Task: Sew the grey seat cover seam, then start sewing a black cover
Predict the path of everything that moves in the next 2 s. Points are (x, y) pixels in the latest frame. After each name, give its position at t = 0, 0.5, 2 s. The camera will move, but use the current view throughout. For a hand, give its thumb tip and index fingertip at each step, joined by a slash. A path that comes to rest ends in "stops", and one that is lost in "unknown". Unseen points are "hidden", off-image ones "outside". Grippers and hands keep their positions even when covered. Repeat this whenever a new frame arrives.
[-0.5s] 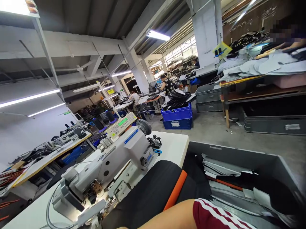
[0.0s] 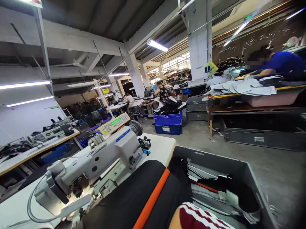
black seat cover with orange stripe: (139, 200) outside outside

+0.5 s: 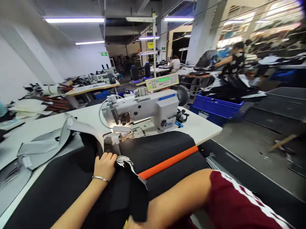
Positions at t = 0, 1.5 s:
black seat cover with orange stripe: (131, 172) (143, 170)
long black and grey fabric strip: (67, 134) (74, 131)
left hand: (111, 160)/(116, 157) (118, 144)/(121, 143)
right hand: outside/(120, 222) (129, 181)/(124, 187)

